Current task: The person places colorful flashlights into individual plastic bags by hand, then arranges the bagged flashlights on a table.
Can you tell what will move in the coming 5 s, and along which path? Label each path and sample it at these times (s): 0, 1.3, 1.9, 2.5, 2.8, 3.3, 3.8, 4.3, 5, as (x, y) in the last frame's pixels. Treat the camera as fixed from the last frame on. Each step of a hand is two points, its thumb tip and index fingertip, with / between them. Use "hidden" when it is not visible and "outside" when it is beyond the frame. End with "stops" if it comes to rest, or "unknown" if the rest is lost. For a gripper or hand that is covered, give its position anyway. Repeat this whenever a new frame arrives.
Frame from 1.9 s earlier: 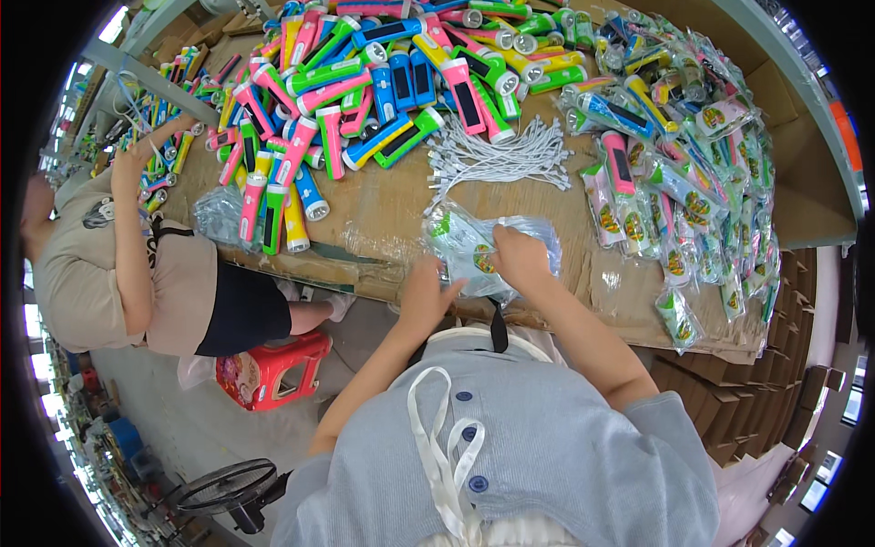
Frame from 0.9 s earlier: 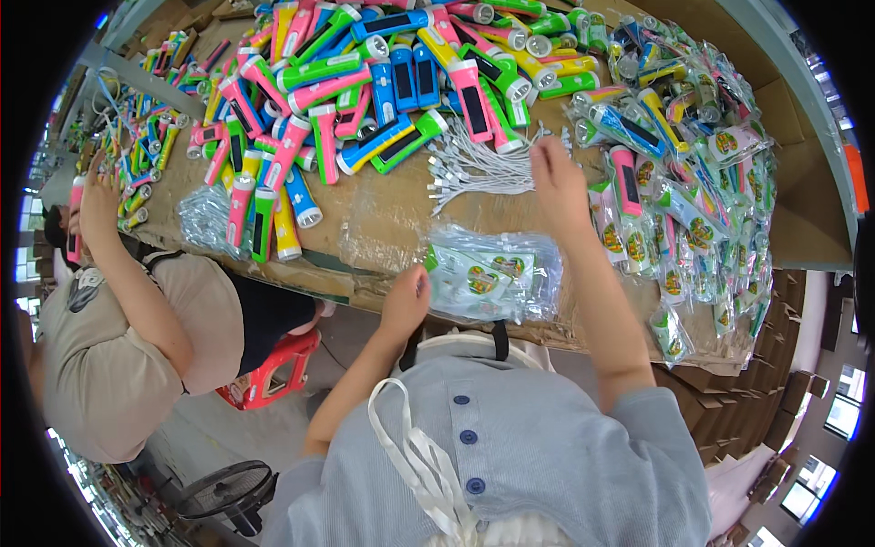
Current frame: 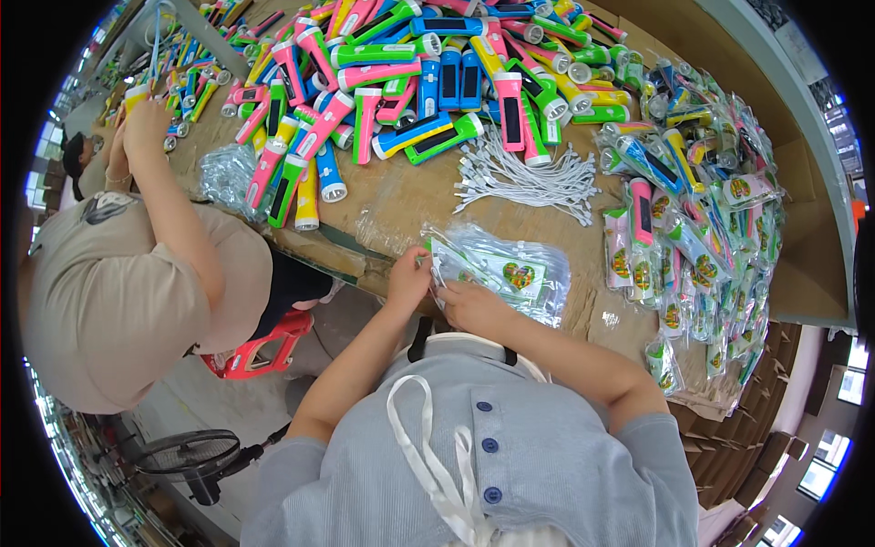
pink and green flashlight: (510, 111) (468, 213) (463, 282) (449, 283) (448, 286) (466, 295) (463, 282) (478, 291) hidden
clear printed plastic bag: (476, 278) (457, 275) (463, 275) (452, 270) (441, 275) (462, 293) (459, 276) (480, 278) (703, 191)
clear printed plastic bag: hidden hidden hidden (510, 271) (510, 271) (510, 271) (510, 271) (510, 271) (487, 281)
left hand: (429, 256)/(427, 253) (424, 260)/(425, 263) (430, 253)/(424, 252) (439, 253)/(434, 250) (417, 254)/(412, 244) (463, 289)/(473, 275) (495, 300)/(492, 296) (468, 275)/(480, 265) (484, 258)/(485, 253)
right hand: (451, 312)/(450, 303) (457, 244)/(470, 209) (517, 236)/(528, 224) (460, 269)/(463, 268) (458, 309)/(475, 285) (494, 295)/(500, 291) (500, 301)/(509, 287) (502, 304)/(505, 300) (686, 209)/(689, 203)

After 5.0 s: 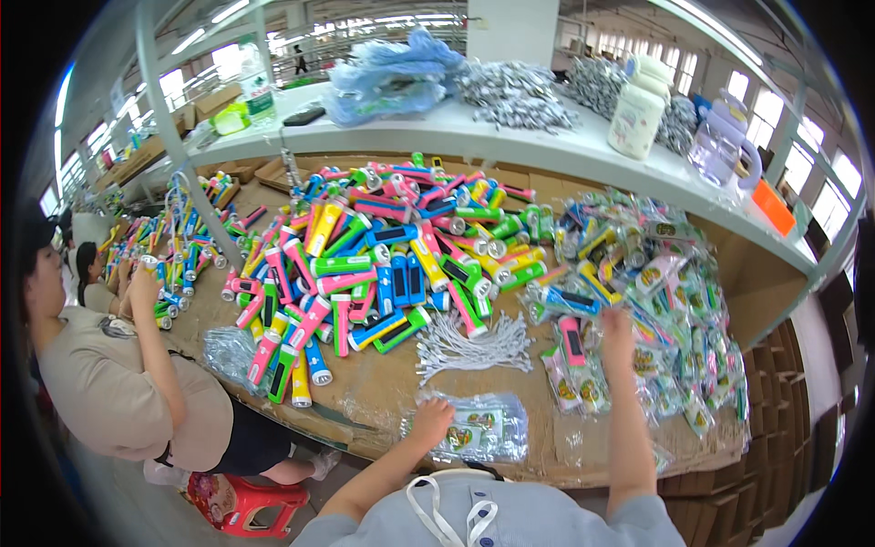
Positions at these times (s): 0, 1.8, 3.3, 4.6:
green and blue flashlight: (402, 330) (402, 330) (402, 330) (425, 329)
clear printed plastic bag: (458, 435) (399, 414) (396, 424) (386, 427)
blue and yellow flashlight: (376, 330) (376, 330) (376, 330) (395, 344)
left hand: (453, 418)/(452, 414) (394, 416)/(391, 405) (392, 411)/(394, 415) (369, 416)/(369, 420)
right hand: (605, 319)/(608, 312) (426, 402)/(426, 396) (414, 413)/(418, 421) (430, 318)/(430, 319)

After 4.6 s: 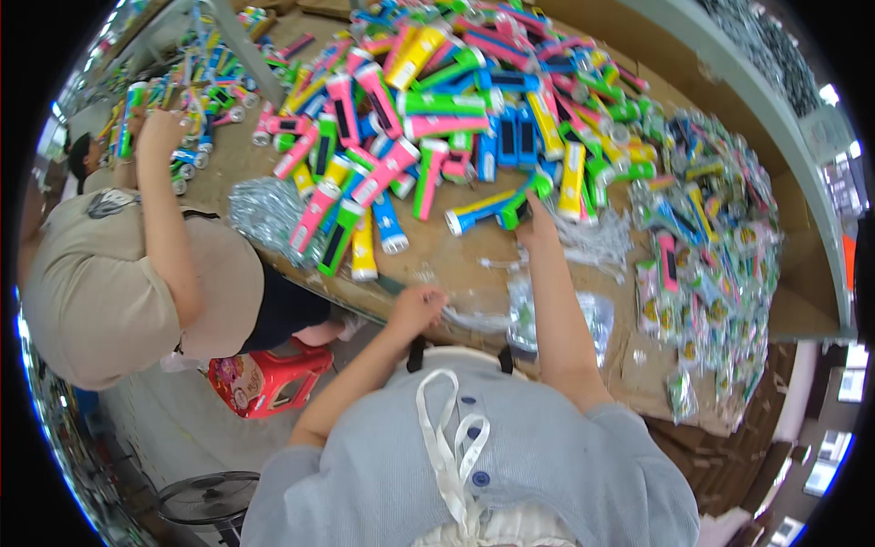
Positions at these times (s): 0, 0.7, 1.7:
green and blue flashlight: (524, 202) (466, 311) (479, 314)
blue and yellow flashlight: (481, 211) (489, 227) (489, 227)
left hand: (447, 298)/(443, 301) (458, 279)/(458, 273) (464, 310)/(465, 303)
right hand: (528, 191)/(525, 190) (468, 330)/(470, 300) (505, 309)/(506, 306)

